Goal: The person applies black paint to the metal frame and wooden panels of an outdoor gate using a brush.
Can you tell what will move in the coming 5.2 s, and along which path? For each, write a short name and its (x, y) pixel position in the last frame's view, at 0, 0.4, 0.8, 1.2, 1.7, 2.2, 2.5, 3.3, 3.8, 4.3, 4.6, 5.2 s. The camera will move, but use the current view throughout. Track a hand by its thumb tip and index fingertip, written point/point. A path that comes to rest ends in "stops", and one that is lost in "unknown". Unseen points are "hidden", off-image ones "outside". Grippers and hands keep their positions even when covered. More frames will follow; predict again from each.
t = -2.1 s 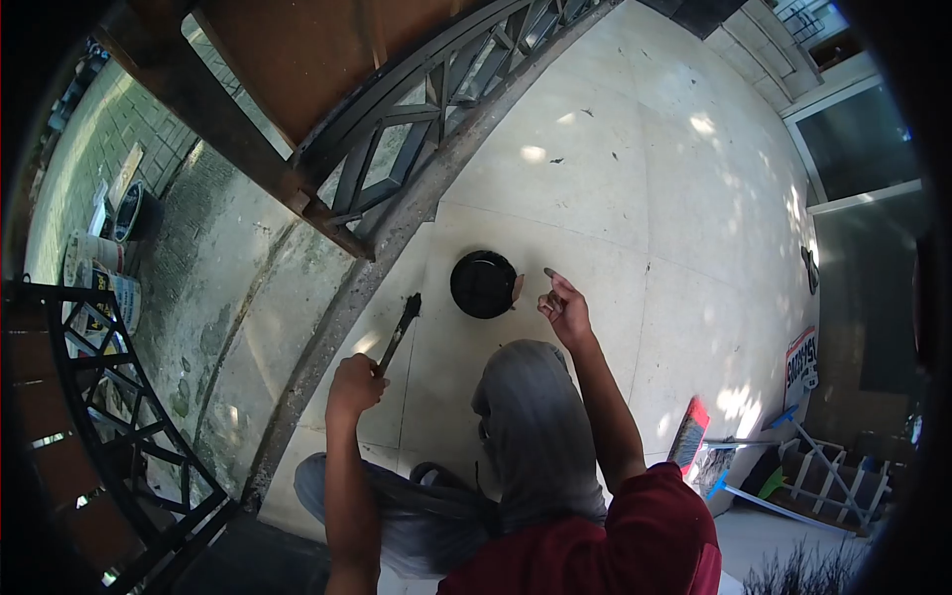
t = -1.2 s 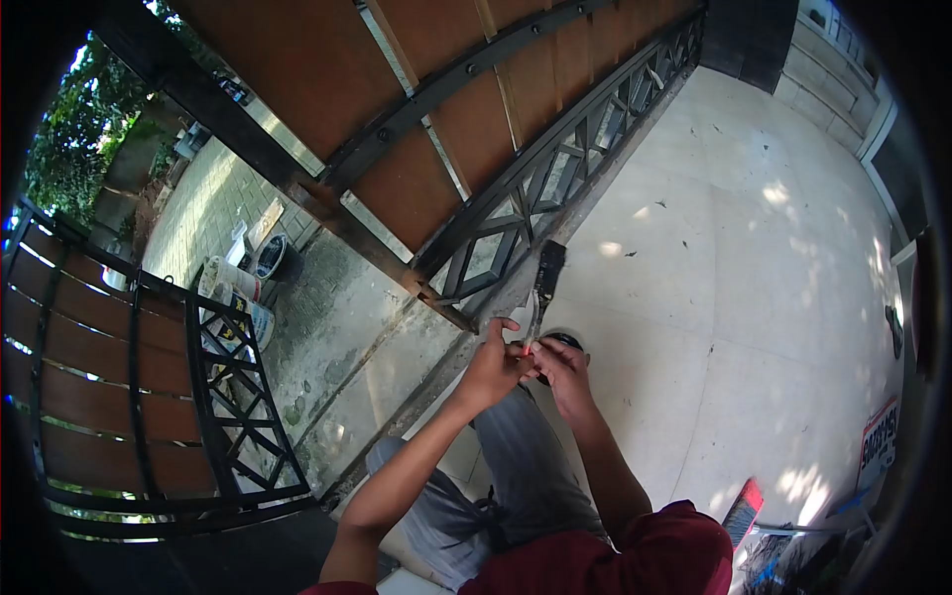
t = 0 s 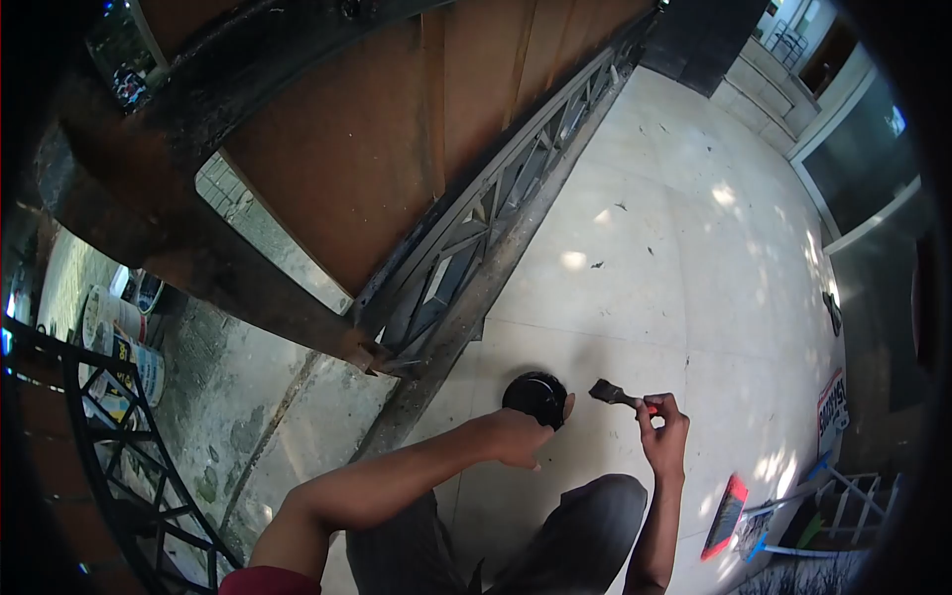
paintbrush with orange-tipped handle: (626, 399) (650, 395) (673, 402) (702, 384) (639, 377) (609, 395) (586, 386) (583, 375) (589, 380) (590, 398) (567, 409) (561, 404)
left hand: (532, 473)/(534, 443) (499, 446)/(498, 433) (470, 330)/(453, 281) (510, 242)/(502, 194) (485, 383)/(476, 380) (267, 326)/(288, 279) (333, 332)/(310, 286) (345, 332)/(322, 288) (342, 323)/(328, 292) (337, 335)/(332, 288) (342, 327)/(311, 284) (348, 325)/(316, 288)
right hand: (639, 403)/(648, 402) (670, 388)/(695, 387) (710, 400)/(725, 408) (739, 382)/(748, 393) (650, 378)/(662, 380) (619, 399)/(629, 390) (598, 384)/(601, 378) (598, 371)/(602, 373) (606, 374)/(599, 373) (603, 384)/(602, 390) (580, 405)/(577, 407) (563, 398)/(563, 398)

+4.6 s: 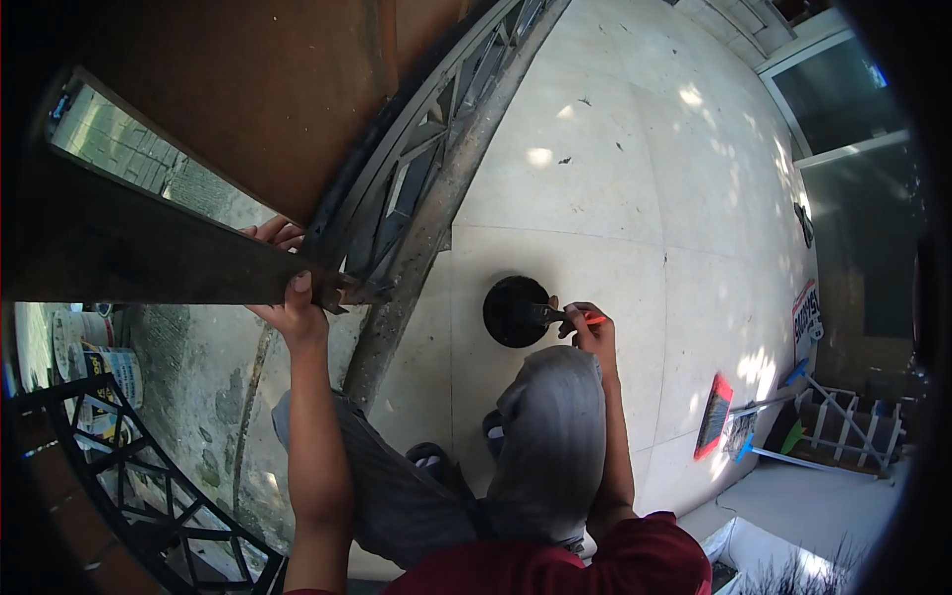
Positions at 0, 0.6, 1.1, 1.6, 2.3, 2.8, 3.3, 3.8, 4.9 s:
paintbrush with orange-tipped handle: (556, 315) (546, 309) (574, 303) (594, 312) (608, 306) (553, 353) (560, 356) (584, 339) (466, 174)
right hand: (569, 310)/(566, 312) (548, 303)/(548, 302) (583, 290)/(576, 299) (618, 302)/(606, 309) (641, 301)/(626, 305) (566, 351)/(566, 357) (577, 365)/(579, 367) (609, 347)/(611, 346) (502, 172)/(515, 172)

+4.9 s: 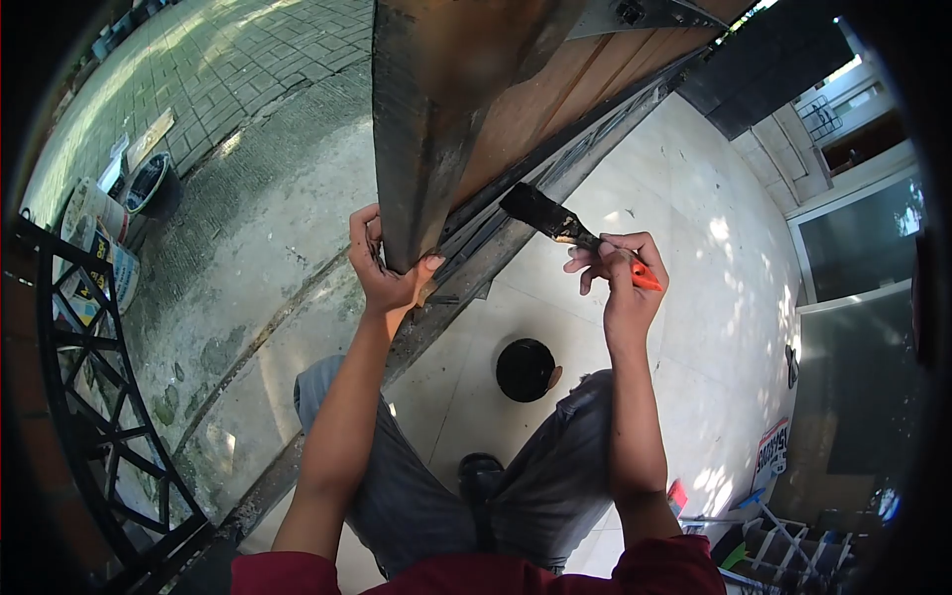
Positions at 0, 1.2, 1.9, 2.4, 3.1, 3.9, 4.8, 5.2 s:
paintbrush with orange-tipped handle: (577, 235) (566, 220) (569, 218) (542, 236) (526, 254) (513, 270) (534, 272) (531, 279)
left hand: (440, 252)/(389, 212) (444, 258)/(411, 215) (441, 253)/(408, 216) (442, 253)/(409, 216) (444, 257)/(407, 217) (438, 258)/(403, 215) (384, 273)/(388, 197) (346, 227)/(396, 205)
right hand: (601, 242)/(607, 245) (583, 228)/(590, 230) (582, 228)/(593, 236) (563, 243)/(573, 249) (547, 256)/(565, 266) (524, 283)/(545, 287) (540, 284)/(561, 282) (540, 294)/(554, 288)

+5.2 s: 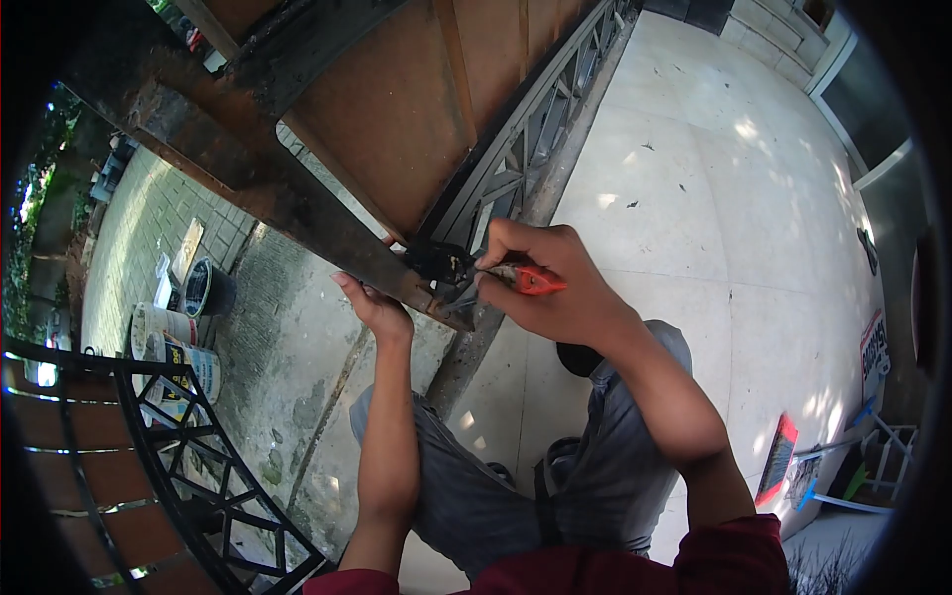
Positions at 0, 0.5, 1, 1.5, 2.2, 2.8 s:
paintbrush with orange-tipped handle: (470, 268) (483, 251) (503, 218) (552, 234) (578, 306) (612, 337)
left hand: (324, 279)/(369, 241) (328, 282)/(364, 239) (329, 286)/(359, 240) (341, 279)/(366, 245) (373, 272)/(407, 270) (388, 267)/(415, 268)
right hand: (488, 277)/(497, 267) (500, 268)/(512, 254) (518, 237)/(539, 232) (566, 240)/(576, 223) (603, 284)/(608, 299) (665, 322)/(652, 339)

